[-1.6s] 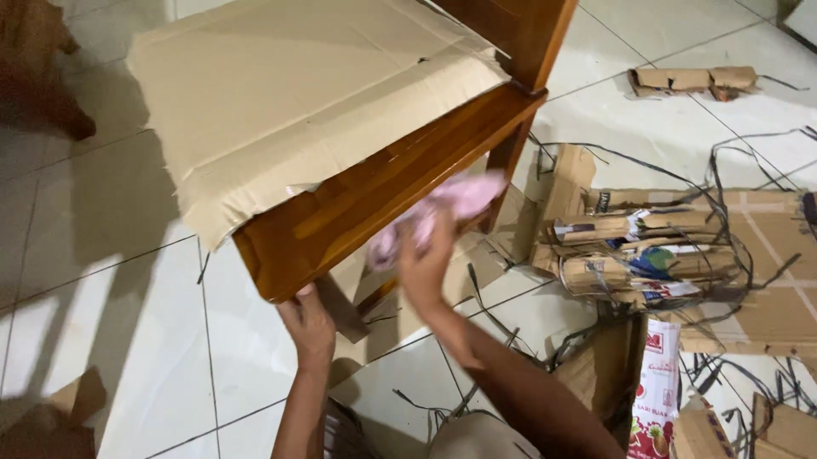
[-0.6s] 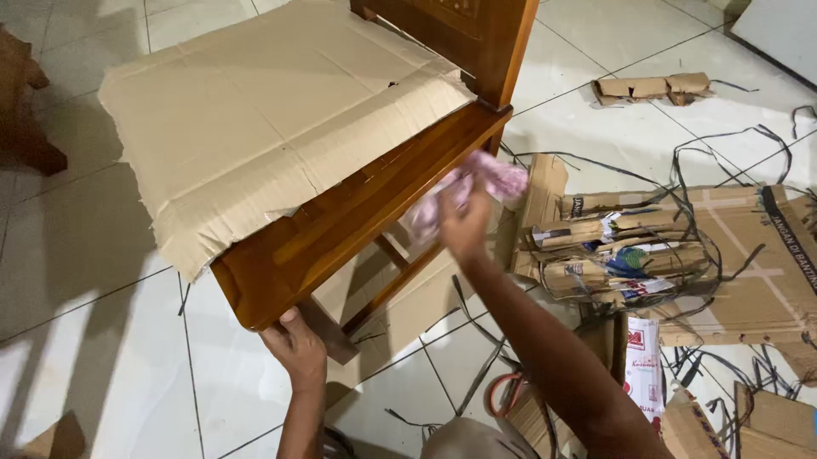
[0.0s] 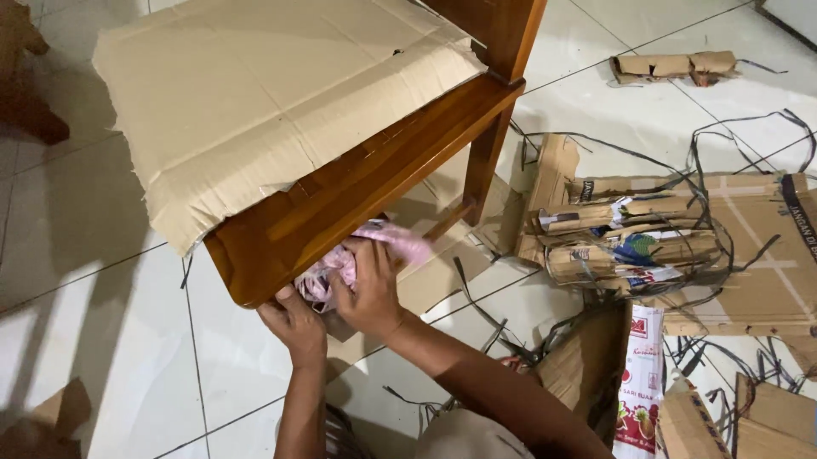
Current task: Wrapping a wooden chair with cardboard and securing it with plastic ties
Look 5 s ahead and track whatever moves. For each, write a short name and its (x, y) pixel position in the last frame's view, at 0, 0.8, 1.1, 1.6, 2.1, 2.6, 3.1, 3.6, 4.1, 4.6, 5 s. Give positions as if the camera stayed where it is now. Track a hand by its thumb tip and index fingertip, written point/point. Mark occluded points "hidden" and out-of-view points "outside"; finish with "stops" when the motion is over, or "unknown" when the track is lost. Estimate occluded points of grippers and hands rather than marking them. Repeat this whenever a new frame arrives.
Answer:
pink cloth rag: (357, 259) (362, 281) (421, 246) (375, 313) (380, 333) (524, 326) (698, 374) (797, 454) outside stops
folded cardboard strip with red and white printed side: (640, 380) (640, 380) (640, 380) (640, 380) (640, 380) (640, 380) (640, 380) (640, 380) (652, 350) (615, 299) (506, 323)
left hand: (284, 286)/(263, 268) (271, 288)/(269, 273) (299, 294)/(275, 273) (312, 301)/(280, 282) (333, 318)/(302, 303) (484, 359)/(483, 353) (586, 384)/(575, 388) (612, 403)/(610, 402) (600, 389)/(595, 392) (566, 374)/(563, 366) (513, 369)/(506, 339)
right hand: (329, 272)/(337, 245) (353, 317)/(350, 294) (415, 251)/(430, 244) (368, 297)/(374, 292) (389, 327)/(392, 310) (571, 333)/(568, 321) (802, 402)/(795, 394) outside (653, 422)/(674, 407) (641, 383)/(633, 372) (539, 405)/(531, 390)

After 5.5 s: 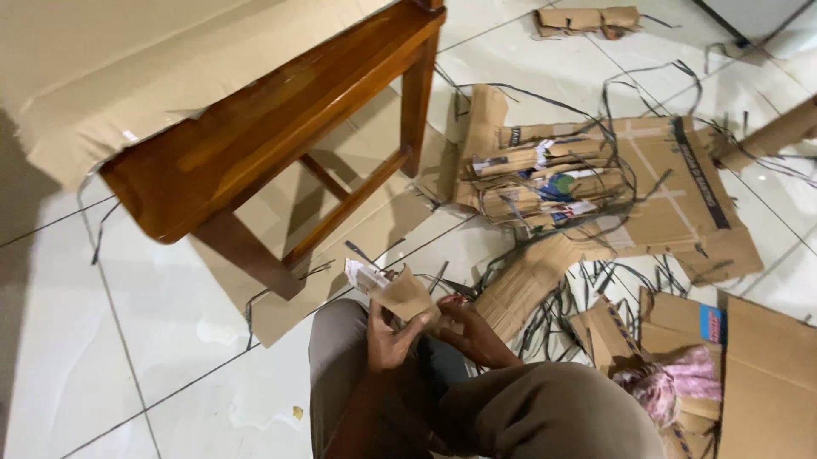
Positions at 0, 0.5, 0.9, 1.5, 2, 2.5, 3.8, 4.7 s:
folded cardboard strip with red and white printed side: (396, 293) (289, 288) (255, 232) (242, 211) (244, 202) (244, 199) (238, 201) (231, 228)
left hand: (427, 316)/(399, 286) (316, 304)/(263, 285) (260, 268)/(201, 243) (238, 230)/(161, 203) (247, 220)/(188, 190) (247, 216)/(209, 195) (244, 210)/(196, 183) (245, 214)/(189, 196)
right hand: (435, 334)/(434, 313) (340, 288)/(328, 263) (243, 259)/(233, 227) (214, 220)/(237, 201) (218, 220)/(238, 201) (195, 230)/(194, 198) (206, 230)/(191, 187) (372, 245)/(372, 240)

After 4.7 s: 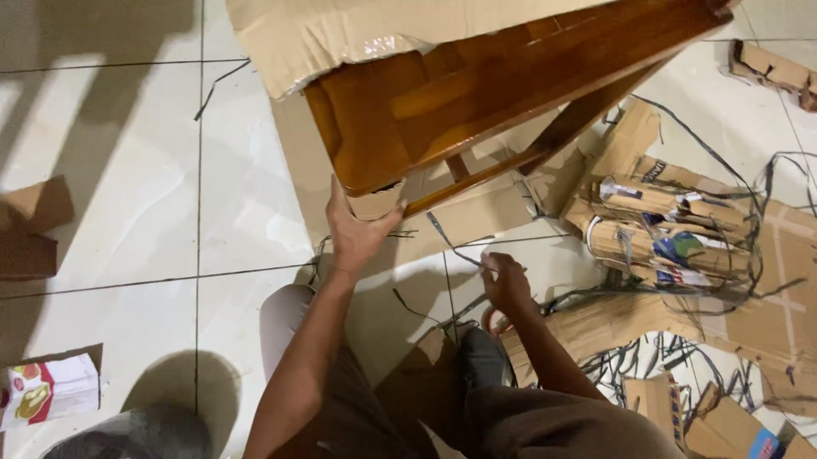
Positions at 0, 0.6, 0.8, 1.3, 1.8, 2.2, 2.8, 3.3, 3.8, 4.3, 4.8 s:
folded cardboard strip with red and white printed side: (374, 204) (372, 193) (372, 192) (365, 188) (364, 188) (363, 194) (365, 191) (370, 203) (376, 242) stops
short black plastic tie: (449, 242) (477, 217) (476, 188) (488, 227) (473, 241) (473, 241) (473, 241) (473, 241) (473, 241) (473, 241) hidden
short black plastic tie: (467, 309) (467, 309) (467, 309) (467, 309) (493, 293) (481, 290) (512, 289) (497, 290) (471, 300) stops
long black plastic tie: hidden hidden hidden hidden hidden hidden hidden hidden (591, 279) (611, 287) (677, 270)
left hand: (406, 207)/(366, 168) (404, 207)/(366, 179) (401, 209)/(365, 181) (404, 210)/(365, 180) (406, 209)/(365, 173) (404, 209)/(361, 167) (403, 212)/(361, 172) (409, 221)/(356, 165) (409, 259)/(336, 215) (510, 304)/(496, 282) (582, 312)/(583, 299)
right hand: (482, 268)/(482, 261) (500, 253)/(498, 245) (523, 245)/(519, 233) (534, 255)/(539, 247) (460, 337)/(456, 326) (484, 297)/(473, 284) (526, 275)/(519, 267) (506, 294)/(499, 292) (505, 307)/(500, 296) (584, 305)/(580, 296) (657, 287)/(650, 277)

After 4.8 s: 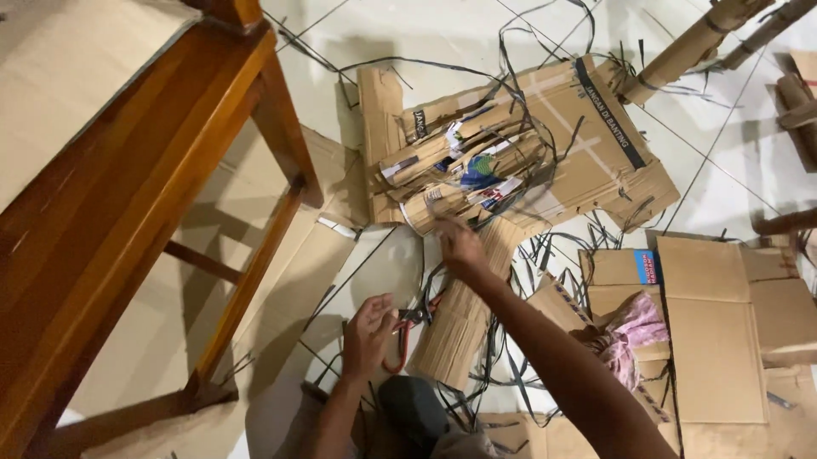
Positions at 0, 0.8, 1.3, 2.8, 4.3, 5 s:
folded cardboard strip with red and white printed side: (160, 436) (160, 436) (160, 436) (55, 421) outside outside
long black plastic tie: (431, 223) (431, 236) (428, 238) outside outside outside
red-handled scissors: (408, 329) (418, 318) (424, 315) hidden (316, 359) (316, 359)
left hand: (395, 314)/(392, 296) (418, 338)/(429, 323) (416, 322)/(415, 295) outside (0, 429)/outside outside
right hand: (441, 236)/(433, 229) (433, 239)/(434, 240) (442, 243)/(434, 230) outside/(26, 440) outside outside

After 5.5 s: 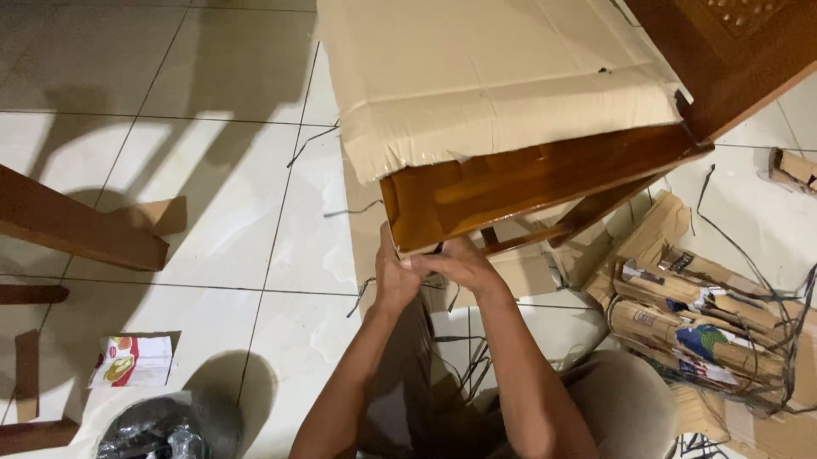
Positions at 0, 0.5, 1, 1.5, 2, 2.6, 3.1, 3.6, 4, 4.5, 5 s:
folded cardboard strip with red and white printed side: (415, 256) (395, 258) (404, 260) (383, 247) stops
long black plastic tie: (364, 209) (368, 205) (364, 266) (389, 275) (399, 285) (397, 284) (407, 286) (403, 267) stops
left hand: (429, 253)/(408, 221) (382, 221)/(399, 208) (385, 237)/(385, 236) (389, 270)/(390, 268) (405, 288)/(406, 288) (407, 289)/(405, 290) (410, 296)/(412, 298) (391, 273)/(394, 281) (394, 283)/(397, 289) (366, 263)/(391, 261) (399, 268)/(401, 269)
right hand: (417, 264)/(418, 224) (422, 269)/(417, 243) (404, 269)/(431, 240) (407, 282)/(400, 282) (407, 309)/(404, 302) (403, 270)/(404, 268) (421, 268)/(413, 274) (421, 274)/(411, 270) (409, 279)/(404, 268) (412, 272)/(411, 269) (408, 270)/(408, 270)

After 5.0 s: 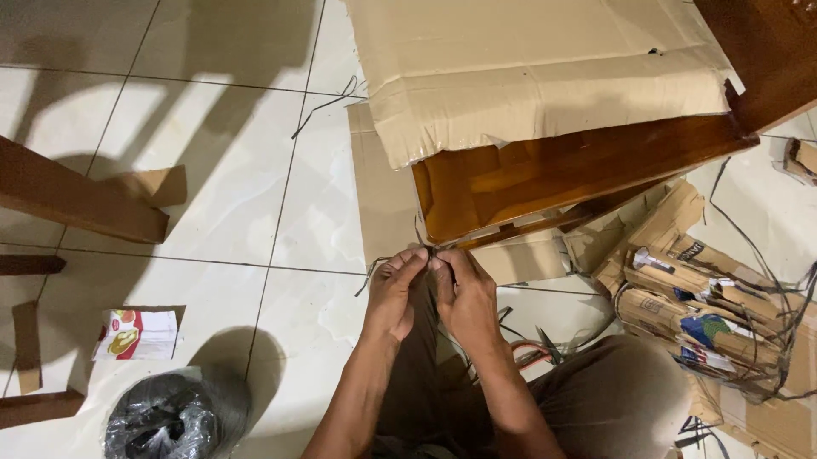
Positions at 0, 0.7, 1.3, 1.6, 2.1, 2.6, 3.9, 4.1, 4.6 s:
left hand: (420, 254)/(422, 255) (420, 256)/(421, 251) (418, 263)/(427, 255) (405, 244)/(418, 257) (403, 233)/(418, 249) (380, 237)/(401, 247) (385, 219)/(405, 237) (379, 218)/(398, 229) (336, 258)/(335, 255)
right hand: (436, 260)/(435, 260) (436, 262)/(427, 256) (438, 263)/(427, 257) (444, 273)/(436, 252) (467, 255)/(459, 247) (459, 279)/(444, 252) (452, 256)/(452, 254) stops

